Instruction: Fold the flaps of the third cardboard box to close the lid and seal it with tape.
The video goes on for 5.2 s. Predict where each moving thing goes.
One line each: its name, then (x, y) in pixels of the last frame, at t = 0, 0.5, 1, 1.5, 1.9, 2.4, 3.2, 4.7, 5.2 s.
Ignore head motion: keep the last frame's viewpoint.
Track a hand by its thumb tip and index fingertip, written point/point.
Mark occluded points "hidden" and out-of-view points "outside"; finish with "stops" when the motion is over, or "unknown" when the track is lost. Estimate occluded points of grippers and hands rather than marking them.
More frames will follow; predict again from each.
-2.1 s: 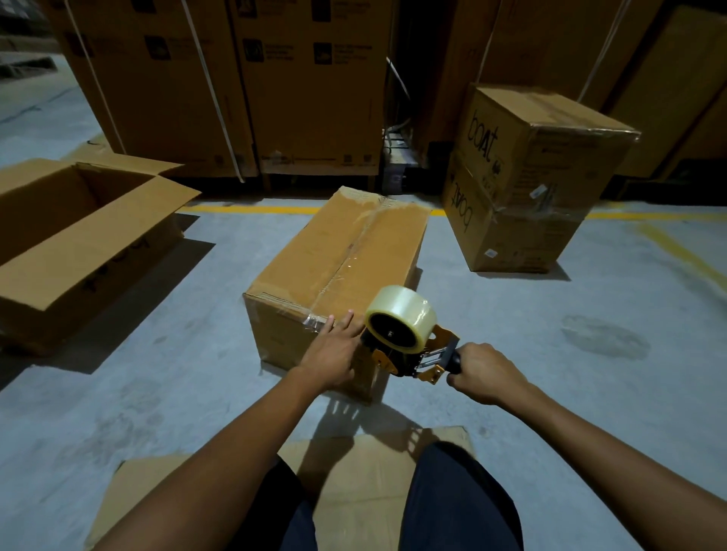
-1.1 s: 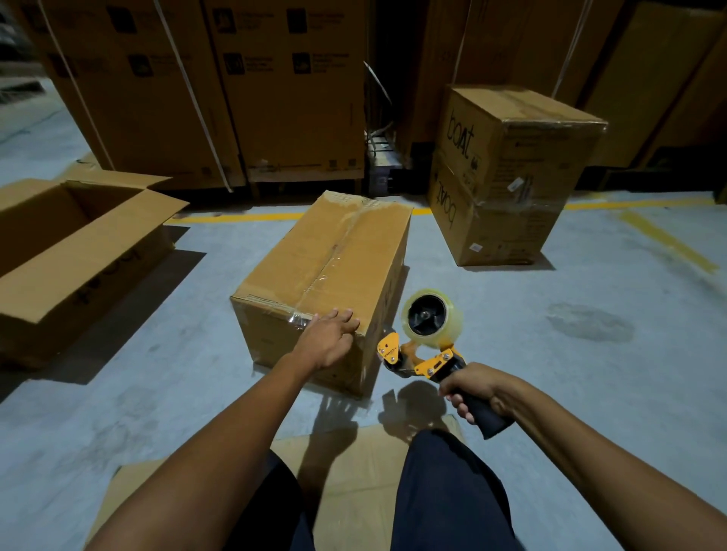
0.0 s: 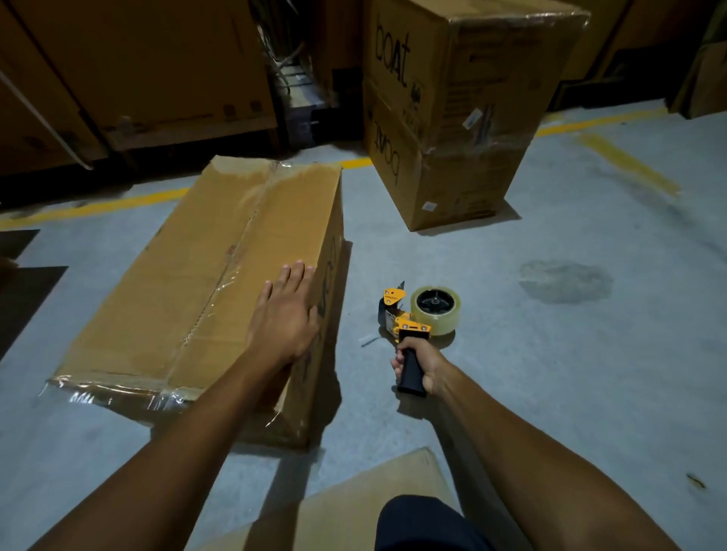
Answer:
closed taped cardboard box: (216, 290) (216, 290) (216, 290) (216, 290) (216, 290) (216, 290) (216, 290) (193, 324) (209, 324)
orange and black tape dispenser: (417, 324) (402, 330) stops
left hand: (313, 300)/(305, 259) (314, 295)/(308, 265) (239, 348)/(249, 333) (222, 356)/(230, 349) (220, 368)/(226, 350) (148, 358)/(163, 348) (81, 352)/(104, 336) (60, 354)/(61, 381) (105, 296)/(109, 283)
right hand: (398, 352)/(402, 357) (390, 338)/(404, 345) (234, 372)/(237, 360) (229, 406)/(231, 380) (228, 417)/(222, 378) (179, 399)/(198, 369) (129, 391)/(154, 360) (245, 327)/(270, 305) (225, 275)/(263, 254)

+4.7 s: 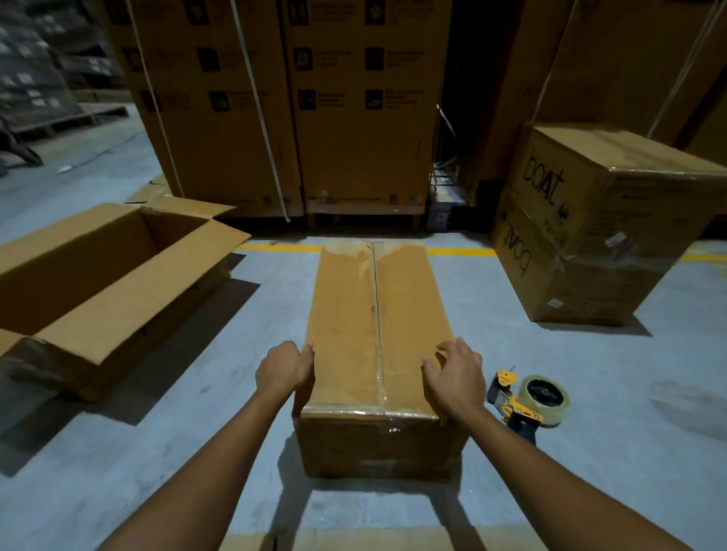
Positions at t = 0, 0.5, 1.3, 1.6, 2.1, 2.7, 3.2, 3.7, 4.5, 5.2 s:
closed taped cardboard box: (375, 347) (375, 350) (388, 351) (390, 344) (358, 325) (386, 341) (389, 320) stops
orange and black tape dispenser: (527, 406) (527, 406) (527, 406) (527, 406) (527, 406) (527, 406) (527, 406) (528, 408) (484, 327) (348, 288)
left hand: (307, 340)/(296, 359) (327, 311)/(327, 303) (279, 307)/(259, 303) (267, 295)/(250, 292) (269, 348)/(230, 351) (357, 387)/(337, 403) (380, 340)/(366, 348) (432, 358)/(427, 322) (429, 337)/(415, 327) (301, 307)/(307, 300)
right hand: (425, 357)/(440, 347) (405, 317)/(431, 309) (307, 350)/(328, 327) (313, 366)/(325, 323) (367, 339)/(369, 331) (413, 363)/(438, 346) (445, 342)/(456, 342) (506, 428)/(542, 435) (473, 342)/(466, 364) (351, 327)/(356, 328)

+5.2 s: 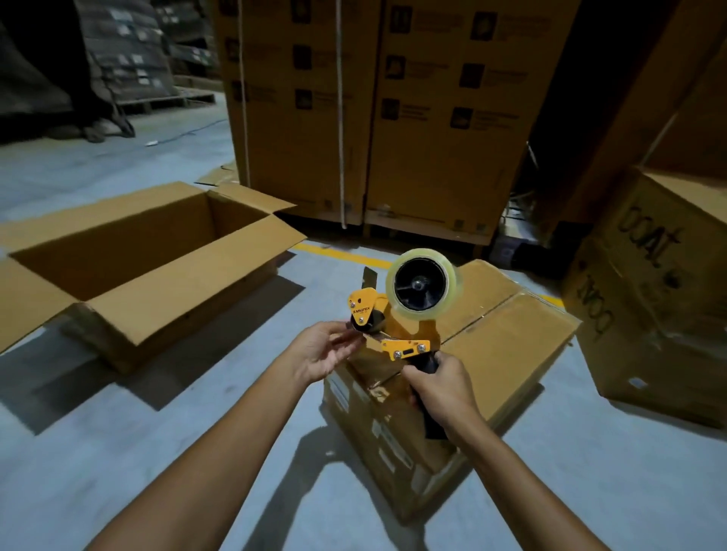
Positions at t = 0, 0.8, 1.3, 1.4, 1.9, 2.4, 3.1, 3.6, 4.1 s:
orange and black tape dispenser: (409, 324) (360, 318) (358, 321) (356, 323) (354, 328) (373, 351) (408, 405) (432, 439) (452, 465)
left hand: (351, 333)/(360, 327) (311, 322)/(324, 325) (319, 322)/(329, 320) (319, 338)/(333, 327) (310, 359)/(324, 322) (305, 360)/(332, 355) (320, 394)/(363, 373) (355, 436)/(383, 403) (368, 461)/(406, 430)
right hand: (406, 371)/(410, 374) (369, 360)/(379, 361) (369, 364)/(379, 366) (365, 365)/(379, 368) (357, 365)/(366, 376) (382, 399)/(385, 407) (431, 461)/(432, 467) (469, 503)/(470, 512) (493, 530)/(499, 539)

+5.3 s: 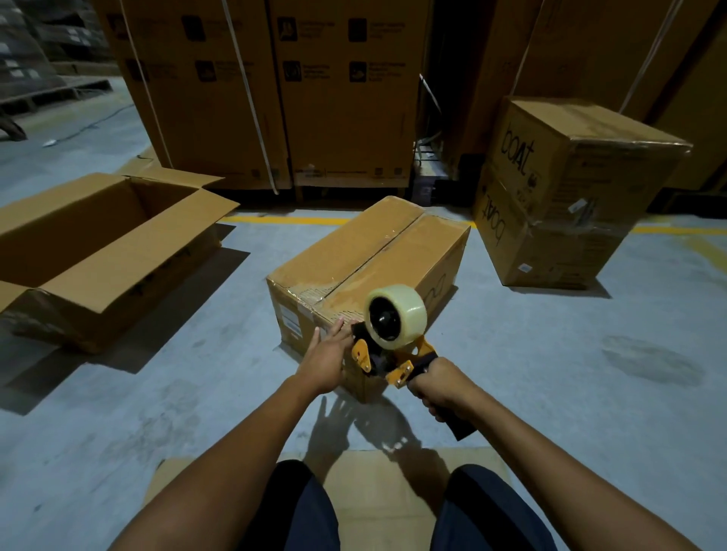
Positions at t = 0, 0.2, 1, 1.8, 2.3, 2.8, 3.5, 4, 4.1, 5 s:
orange and black tape dispenser: (395, 344) (398, 341) (432, 364) (484, 357) stops
left hand: (332, 361)/(357, 327) (331, 360)/(354, 322) (376, 322)/(364, 333) (399, 308)/(396, 281) (403, 302)/(397, 283) (354, 306)/(362, 301) (346, 309)/(347, 301) (297, 280)/(273, 275) (289, 270)/(267, 268) (285, 275)/(265, 264)
right hand: (420, 392)/(425, 388) (418, 390)/(421, 388) (438, 407)/(446, 406) (469, 368)/(472, 369) (453, 350)/(467, 357) (362, 306)/(356, 311) (349, 339)/(350, 316) (318, 291)/(324, 295) (311, 290)/(313, 290) (289, 300)/(295, 283)

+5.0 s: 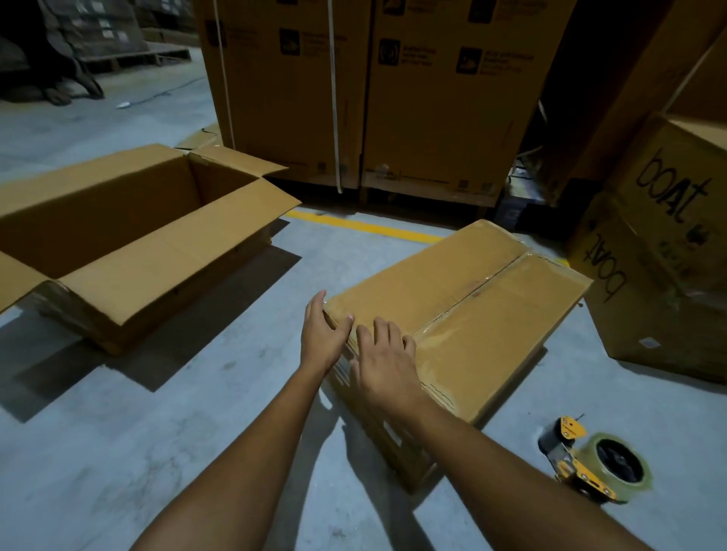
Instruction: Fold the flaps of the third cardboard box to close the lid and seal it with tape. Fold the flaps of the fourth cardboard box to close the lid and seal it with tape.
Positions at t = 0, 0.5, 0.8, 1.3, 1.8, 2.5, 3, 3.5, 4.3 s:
closed taped cardboard box: (449, 335) (447, 338) (441, 367) (501, 396) (679, 299) (580, 281) (577, 256) (578, 264) (578, 264)
left hand: (350, 314)/(326, 293) (352, 335)/(327, 314) (360, 379)/(342, 379) (422, 335)/(403, 331) (602, 243)/(575, 232) (546, 277)/(543, 259) (545, 261)/(538, 246) (557, 220)/(526, 213) (175, 198)/(186, 195)
right hand: (352, 353)/(362, 329) (380, 404)/(395, 369) (499, 444)/(533, 467) (684, 447)/(660, 458) outside (648, 302)/(649, 293) (639, 300)/(639, 278) (614, 256)/(625, 243) (378, 239)/(381, 211)

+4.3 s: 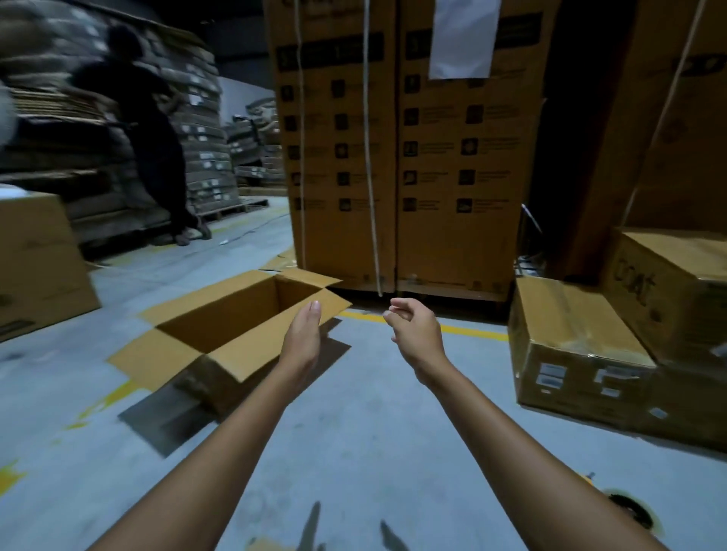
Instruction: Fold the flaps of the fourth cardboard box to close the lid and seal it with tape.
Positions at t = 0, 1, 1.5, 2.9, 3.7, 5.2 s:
open empty cardboard box: (233, 332) (233, 332) (257, 335) (411, 402) (412, 386) (413, 349)
left hand: (316, 299)/(312, 299) (208, 362)/(207, 341) (256, 372)/(261, 371) (393, 448)/(387, 452) (393, 416)/(386, 404) (372, 294)/(372, 298)
right hand: (389, 312)/(391, 301) (274, 345)/(269, 333) (265, 375)/(256, 352) (499, 473)/(475, 447) (459, 439)/(450, 413) (455, 305)/(452, 308)

